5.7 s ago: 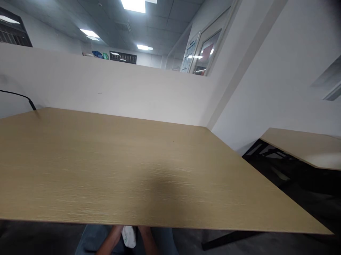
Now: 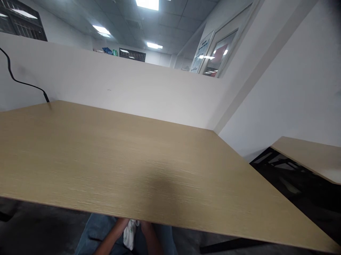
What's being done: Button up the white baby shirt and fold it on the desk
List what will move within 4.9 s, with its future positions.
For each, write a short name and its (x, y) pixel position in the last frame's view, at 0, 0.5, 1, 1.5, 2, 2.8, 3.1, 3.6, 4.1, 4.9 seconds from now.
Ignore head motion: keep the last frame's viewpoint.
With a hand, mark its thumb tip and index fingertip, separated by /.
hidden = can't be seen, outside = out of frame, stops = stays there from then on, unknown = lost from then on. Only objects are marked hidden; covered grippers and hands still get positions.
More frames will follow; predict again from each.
white patterned baby shirt: hidden hidden (132, 232) (136, 243) (128, 254) (143, 249) (149, 195) (150, 164) (150, 162) (156, 165)

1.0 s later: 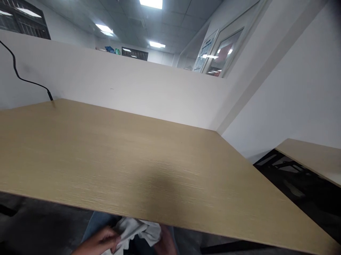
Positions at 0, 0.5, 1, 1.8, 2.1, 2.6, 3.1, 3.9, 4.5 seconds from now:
white patterned baby shirt: (134, 231) (138, 242) (130, 254) (147, 250) (152, 195) (152, 164) (152, 162) (159, 165) (154, 165)
left hand: (119, 237)/(114, 251) (108, 235)/(111, 231) (100, 242)/(102, 241) (98, 194)/(102, 193) (128, 146)/(127, 152) (131, 139)/(131, 140) (129, 143)/(128, 145) (162, 135)/(160, 139) (139, 148)/(138, 151)
right hand: (158, 218)/(149, 217) (171, 235)/(171, 229) (157, 253)/outside (232, 210)/(220, 203) (196, 164)/(196, 176) (182, 151)/(180, 153) (185, 151)/(182, 154) (184, 149)/(185, 156) (176, 148)/(170, 146)

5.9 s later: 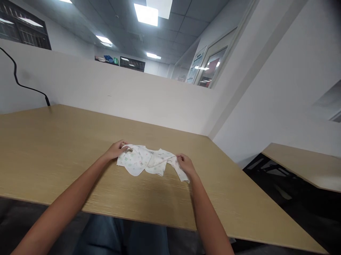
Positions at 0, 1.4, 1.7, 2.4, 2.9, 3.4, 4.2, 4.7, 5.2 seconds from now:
left hand: (130, 148)/(129, 147) (123, 148)/(123, 149) (123, 148)/(123, 149) (123, 149)/(123, 150) (124, 149)/(124, 150) (124, 149)/(124, 150) stops
right hand: (177, 158)/(175, 159) (183, 163)/(185, 163) (184, 156)/(185, 158) (186, 164)/(184, 159) (185, 164)/(184, 159) (192, 155)/(193, 152) (173, 156)/(172, 154) (145, 174)/(144, 177) (142, 172)/(139, 166)

